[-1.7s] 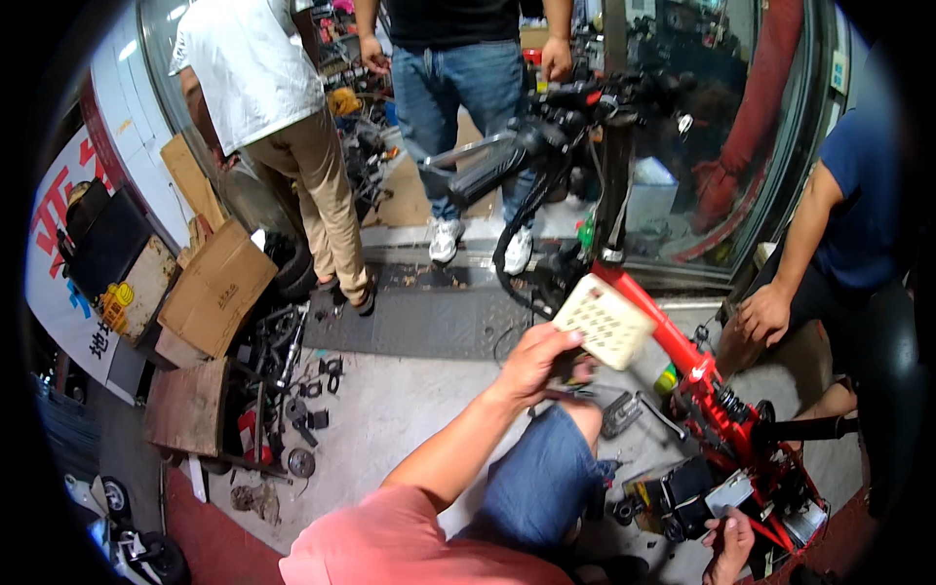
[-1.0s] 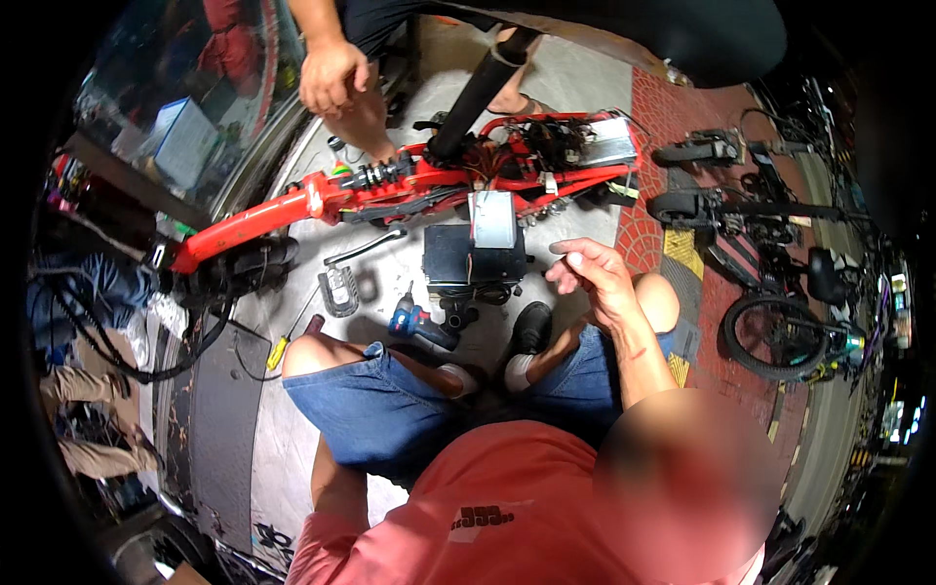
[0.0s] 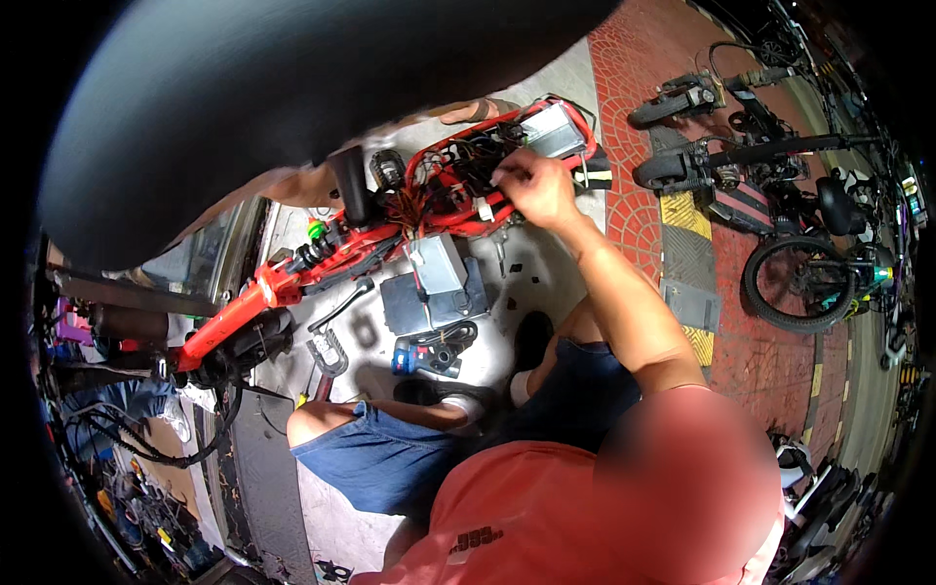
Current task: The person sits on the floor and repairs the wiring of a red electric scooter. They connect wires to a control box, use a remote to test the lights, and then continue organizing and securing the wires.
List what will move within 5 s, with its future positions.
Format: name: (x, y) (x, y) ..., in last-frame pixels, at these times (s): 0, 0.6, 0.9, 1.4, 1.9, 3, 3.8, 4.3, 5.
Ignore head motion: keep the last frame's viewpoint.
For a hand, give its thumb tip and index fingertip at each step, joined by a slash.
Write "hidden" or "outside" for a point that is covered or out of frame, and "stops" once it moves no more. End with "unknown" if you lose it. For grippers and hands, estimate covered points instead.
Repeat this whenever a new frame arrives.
black scooter wiring harness with white connectors: (475, 161) (471, 167) (471, 165) (465, 171) (453, 178) stops
left hand: (392, 433)/(401, 430) (403, 440)/(411, 440) (408, 444)/(415, 444) (399, 453)/(406, 455) (241, 420)/(249, 417) (397, 281)/(402, 283) (402, 283)/(405, 284) stops
right hand: (504, 172)/(507, 168) (501, 182)/(504, 175) (502, 182)/(504, 172) (495, 179)/(494, 165) (463, 203)/(457, 187) stops

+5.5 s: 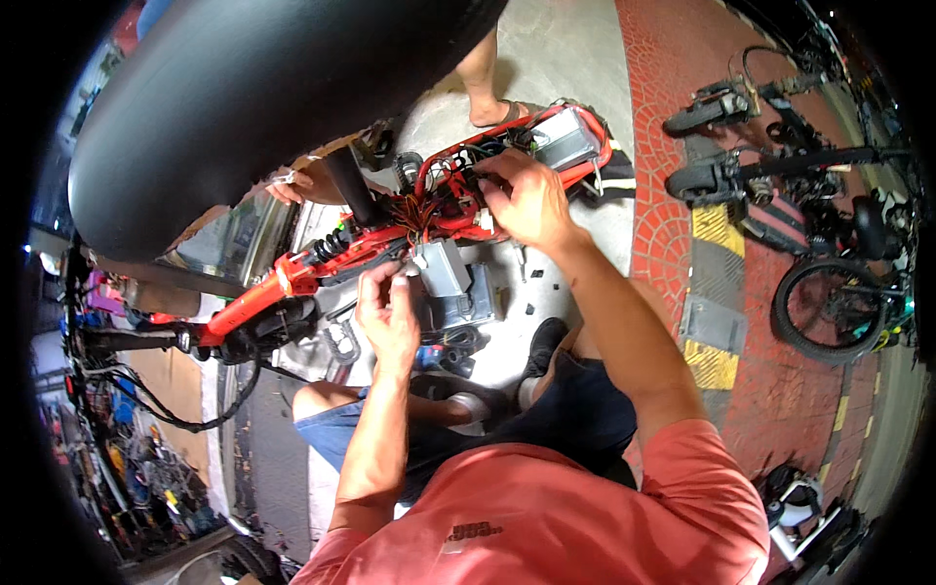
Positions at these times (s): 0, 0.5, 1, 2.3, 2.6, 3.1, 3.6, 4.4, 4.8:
silver control box with coloured wires: (442, 268) (442, 268) (442, 268) (455, 273) (456, 280) (445, 280) (441, 283) (444, 279) (441, 288)
black scooter wiring harness with white connectors: (465, 181) (471, 181) (467, 178) (478, 169) (464, 179) (439, 201) (489, 168) (447, 177) (469, 175)
left hand: (402, 275)/(401, 265) (476, 212)/(458, 178) (475, 219)/(448, 189) (438, 249)/(422, 216) (439, 261)/(435, 243) (417, 219)/(419, 209) (422, 238)/(418, 230) (450, 195)/(431, 193) (445, 212)/(436, 202)
right hand: (487, 187)/(482, 173) (466, 211)/(467, 192) (468, 215)/(469, 201) (462, 227)/(446, 224) (463, 183)/(461, 169) (434, 188)/(415, 184) (529, 95)/(523, 87) (428, 157)/(437, 158) (433, 136)/(442, 143)

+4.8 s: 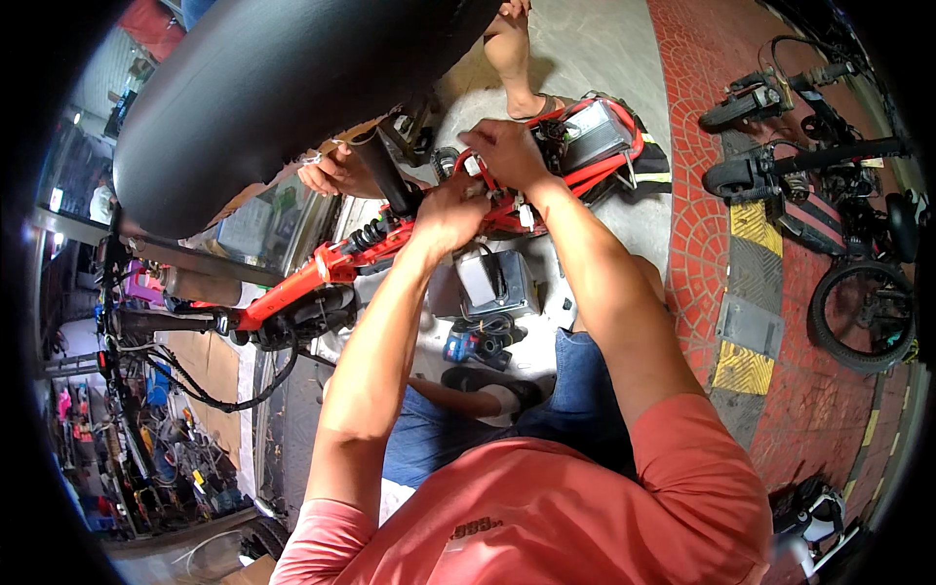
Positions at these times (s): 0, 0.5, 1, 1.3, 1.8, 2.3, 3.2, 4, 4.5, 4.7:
silver control box with coloured wires: (477, 278) (480, 295) (473, 303) (441, 354) (396, 371) (365, 478) (354, 491) (351, 484) (305, 448) (287, 455)
black throttle with coiled cable: (494, 339) (494, 339) (494, 339) (473, 361) (439, 393) (409, 422) (446, 440) (427, 355) (205, 389) (221, 385)
black scooter wiring harness with white connectors: (505, 168) (512, 163) (522, 169) (525, 172) (527, 163) stops
left hand: (480, 203)/(472, 194) (448, 215)/(456, 213) (415, 242)/(430, 242) (345, 303)/(364, 300) (264, 332)/(267, 335) (255, 477)/(269, 487) (272, 484)/(285, 494) (287, 455)/(308, 448) (213, 417)/(240, 436) (215, 412)/(234, 430)
right hand: (467, 130)/(476, 137) (497, 108)/(496, 110) (526, 154)/(524, 147) (507, 188)/(509, 183) (453, 327)/(436, 308) (400, 419)/(390, 405) (378, 458)/(377, 449) (362, 389)/(360, 385) (191, 441)/(172, 420) (251, 365)/(246, 344)

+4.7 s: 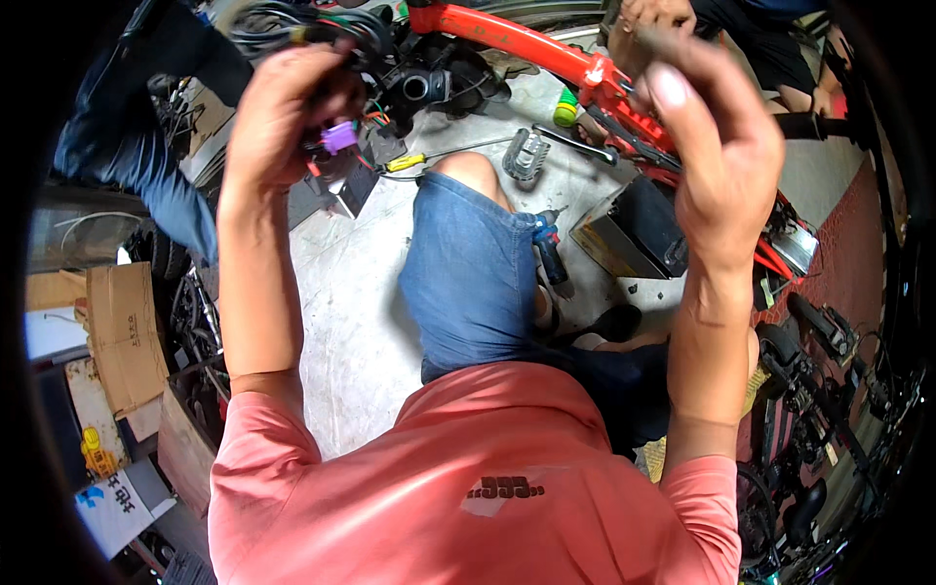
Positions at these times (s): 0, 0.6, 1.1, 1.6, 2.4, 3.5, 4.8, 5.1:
silver control box with coloured wires: (348, 183) (414, 221) (411, 237) (405, 238) hidden hidden hidden hidden
black throttle with coiled cable: (329, 37) (418, 183) (403, 208) (395, 218) hidden hidden hidden hidden
left hand: (341, 42)/(334, 88) (376, 169)/(397, 166) (355, 224)/(364, 219) (344, 251)/(360, 239) (530, 147)/(539, 129) (439, 242)/(441, 245) (763, 187)/(771, 175) (761, 183)/(769, 180)
right hand: (652, 82)/(640, 54) (666, 254)/(656, 245) (635, 243)/(626, 239) (597, 243)/(594, 237) (574, 151)/(558, 132) (761, 212)/(764, 200) (789, 196)/(784, 186) (801, 190)/(794, 180)

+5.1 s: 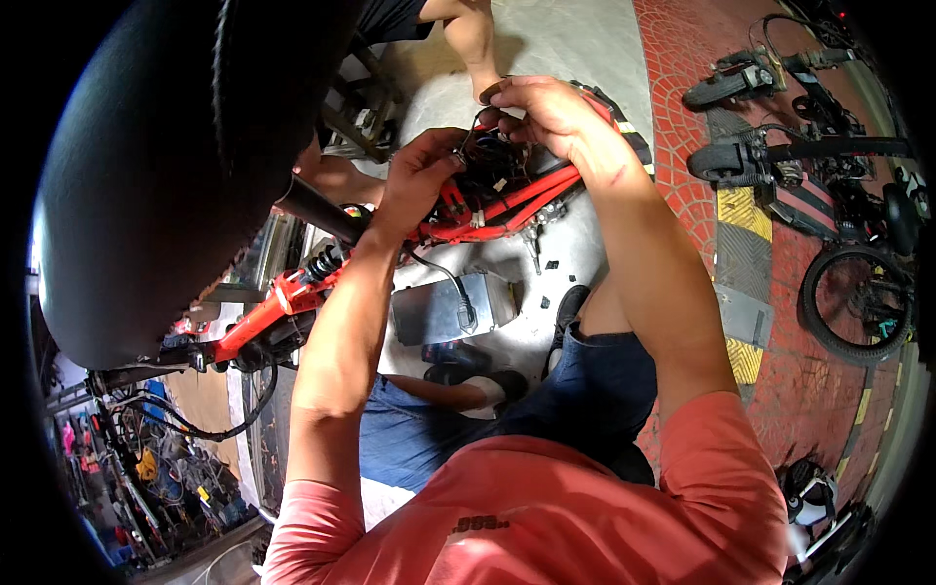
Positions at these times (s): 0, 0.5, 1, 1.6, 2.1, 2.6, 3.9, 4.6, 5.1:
black scooter wiring harness with white connectors: (487, 151) (479, 160) (462, 187) (467, 166) (473, 164) (484, 168) (484, 177) stops
left hand: (460, 157)/(468, 137) (435, 153)/(443, 147) (452, 168)/(461, 165) (436, 159)/(445, 163) (428, 143)/(442, 142) (470, 154)/(474, 161) (474, 167)/(472, 161) (470, 166)/(469, 163) (466, 164)/(465, 161)
right hand: (493, 95)/(482, 97) (501, 127)/(496, 124) (455, 167)/(449, 154) (476, 135)/(478, 128) (490, 133)/(488, 126) (505, 149)/(502, 142) (496, 160)/(495, 152) stops

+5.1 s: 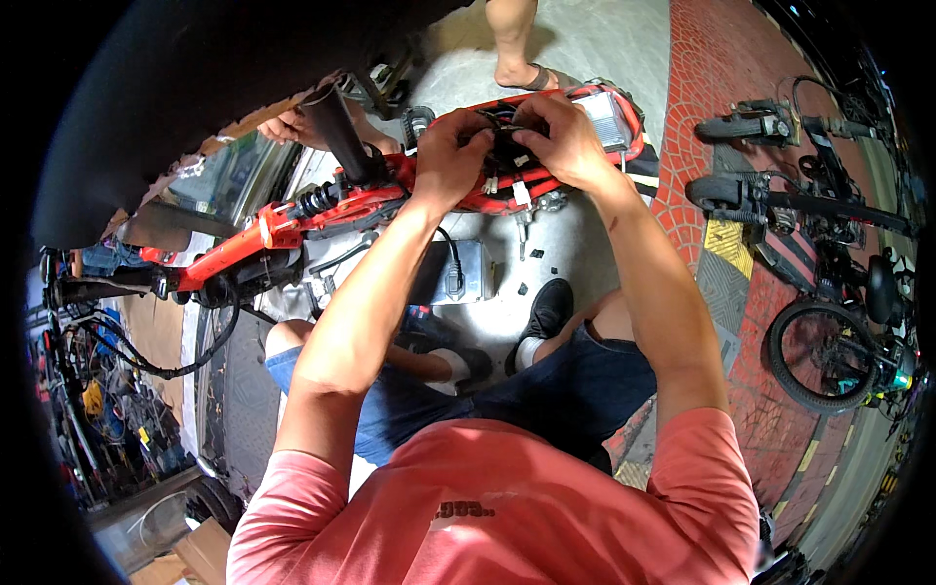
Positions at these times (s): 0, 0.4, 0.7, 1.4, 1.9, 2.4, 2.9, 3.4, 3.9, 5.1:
left hand: (488, 132)/(487, 129) (487, 133)/(486, 130) (486, 137)/(489, 127) (478, 155)/(487, 139) (470, 153)/(480, 142) (475, 136)/(487, 126) (468, 148)/(484, 132) (464, 140)/(486, 133) (477, 126)/(481, 128) (476, 129)/(485, 122)
right hand: (522, 132)/(523, 120) (510, 128)/(514, 123) (511, 127)/(513, 123) (528, 93)/(526, 86) (503, 117)/(498, 110) (511, 107)/(514, 103) (508, 111)/(510, 107) (507, 113)/(510, 106) (508, 116)/(509, 111) (508, 120)/(508, 114)

